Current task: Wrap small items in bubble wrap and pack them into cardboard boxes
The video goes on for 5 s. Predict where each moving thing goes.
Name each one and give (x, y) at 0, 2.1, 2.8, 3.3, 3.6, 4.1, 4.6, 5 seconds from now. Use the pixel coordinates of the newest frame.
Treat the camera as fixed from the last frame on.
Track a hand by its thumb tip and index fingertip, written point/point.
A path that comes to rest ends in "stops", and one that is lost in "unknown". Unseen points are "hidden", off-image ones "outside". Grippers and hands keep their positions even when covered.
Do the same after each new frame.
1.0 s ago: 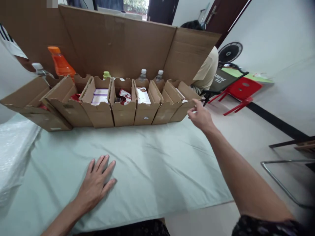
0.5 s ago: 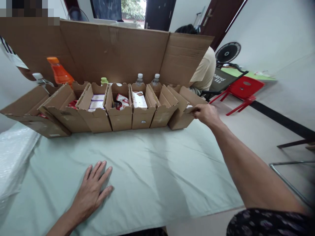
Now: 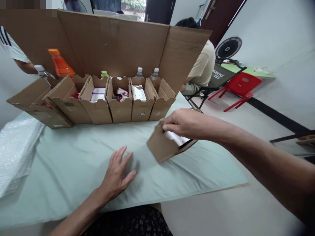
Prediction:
cardboard box holding a white Super Meal carton: (170, 141) (135, 117) stops
long bubble wrap sheet: hidden (3, 149) outside (81, 171) (134, 163) (132, 163) (134, 164) (131, 162)
left hand: (132, 170)/(132, 154) (12, 174)/(5, 170) outside (113, 166)/(115, 166) (103, 173)/(106, 162) (67, 175)/(66, 162) (75, 188)/(75, 172) (63, 197)/(62, 181)

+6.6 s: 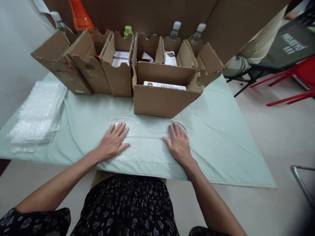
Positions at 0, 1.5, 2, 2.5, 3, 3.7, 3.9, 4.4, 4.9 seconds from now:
long bubble wrap sheet: (146, 140) (150, 143) (150, 142) (149, 141) (134, 151) (118, 130) (119, 128) (120, 128) (123, 136)
left hand: (128, 143)/(128, 128) (113, 145)/(115, 144) (117, 136)/(115, 129) (114, 137)/(109, 126) (105, 116)/(109, 106) (106, 152)/(114, 139) (112, 145)/(112, 133) (112, 148)/(112, 136) (113, 154)/(117, 146)
right hand: (164, 136)/(169, 126) (190, 159)/(191, 148) (186, 146)/(188, 139) (182, 140)/(186, 133) (159, 168)/(158, 155) (132, 148)/(127, 142) (127, 138)/(128, 131) (128, 153)/(123, 147) (125, 155)/(122, 146)

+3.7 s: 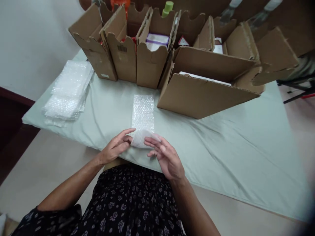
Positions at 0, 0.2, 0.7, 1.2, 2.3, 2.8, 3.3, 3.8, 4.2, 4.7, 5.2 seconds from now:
cardboard box holding a white Super Meal carton: (207, 85) (207, 85) (207, 85) (207, 85) (207, 85) (207, 85) (207, 85) (207, 85) (219, 83) (214, 81) (223, 71)
long bubble wrap sheet: (143, 123) (142, 120) (142, 120) (145, 129) (150, 128) (148, 142) (188, 140) outside (194, 58) (181, 73) (189, 67)
left hand: (129, 142)/(136, 130) (133, 136)/(133, 123) (131, 139)/(133, 127) (134, 145)/(138, 138) (134, 133)/(130, 123) (145, 143)/(144, 127) (176, 131)/(185, 102) (180, 87)/(196, 80) (177, 89)/(194, 81) (176, 88)/(195, 78) (172, 88)/(190, 62)
right hand: (158, 144)/(151, 137) (151, 132)/(150, 124) (147, 147)/(142, 139) (145, 149)/(143, 139) (149, 139)/(146, 132) (161, 143)/(162, 132) (196, 136)/(195, 132) outside (200, 52)/(192, 56) (187, 66)/(177, 73) (230, 53)/(214, 50)

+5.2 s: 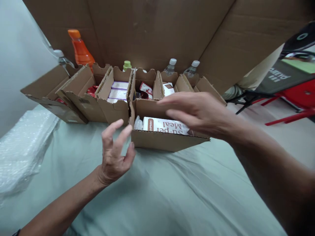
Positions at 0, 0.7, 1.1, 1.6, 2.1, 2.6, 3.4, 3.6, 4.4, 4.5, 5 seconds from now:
cardboard box holding a white Super Meal carton: (167, 128) (158, 153) (179, 182) (192, 166) (238, 177) (250, 143) (232, 108) (212, 107) stops
cardboard box holding a red snack bag: (206, 88) (206, 88) (206, 88) (206, 88) (206, 88) (206, 88) (206, 88) (206, 88) (202, 107) (203, 111) outside
long bubble wrap sheet: (138, 124) (122, 155) (116, 172) hidden hidden hidden hidden hidden hidden hidden hidden
left hand: (130, 141)/(134, 126) (131, 176)/(127, 155) (122, 201)/(115, 163) unknown
right hand: (168, 113)/(155, 110) (173, 177)/(175, 155) (189, 205)/(187, 171) (261, 168)/(218, 143) (251, 213)/(231, 182) (228, 164)/(232, 156) (224, 128)/(226, 125) unknown

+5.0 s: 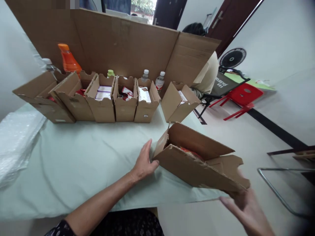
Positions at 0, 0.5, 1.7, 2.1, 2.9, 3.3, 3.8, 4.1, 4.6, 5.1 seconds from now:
cardboard box holding a red snack bag: (199, 159) (135, 134) (125, 116) stops
short bubble wrap sheet: hidden hidden (8, 138) outside (125, 148) (126, 149) (120, 173) (113, 172) (116, 171) (118, 171)
left hand: (155, 160)/(151, 139) (118, 149)/(117, 145) outside outside (98, 167)/(101, 158) (106, 163)/(109, 155) (92, 152)/(93, 155) (99, 144)/(100, 146) (113, 168)/(118, 155) (95, 192)/(97, 172)
right hand: (217, 188)/(232, 166) (154, 149)/(156, 139) (147, 144)/(149, 140) (145, 145)/(145, 141) (149, 150)/(150, 146) (146, 149)/(142, 143) (154, 152)/(153, 154) (139, 158)/(141, 146) (124, 163)/(121, 150) (146, 183)/(140, 171)

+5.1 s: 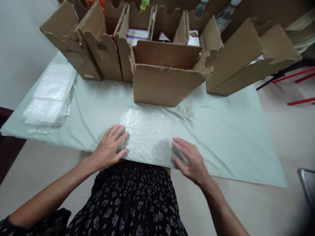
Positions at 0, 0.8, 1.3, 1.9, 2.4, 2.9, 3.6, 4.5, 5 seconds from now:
short bubble wrap sheet: (146, 136) (150, 134) (148, 131) (152, 136) (148, 134) (146, 129) (143, 133) (141, 141) (154, 143)
left hand: (126, 147)/(128, 133) (127, 132)/(128, 132) (124, 130)/(123, 118) (137, 115)/(143, 102) (142, 160)/(150, 141) (141, 140)/(141, 130) (142, 149)/(143, 145) (141, 140)/(143, 137) (147, 129)/(147, 121)
right hand: (175, 153)/(170, 141) (175, 151)/(175, 134) (168, 134)/(172, 124) (160, 153)/(163, 138) (159, 147)/(154, 144) (153, 145)/(156, 129) (153, 142)/(146, 141) (145, 142)/(147, 135) (162, 136)/(162, 137)

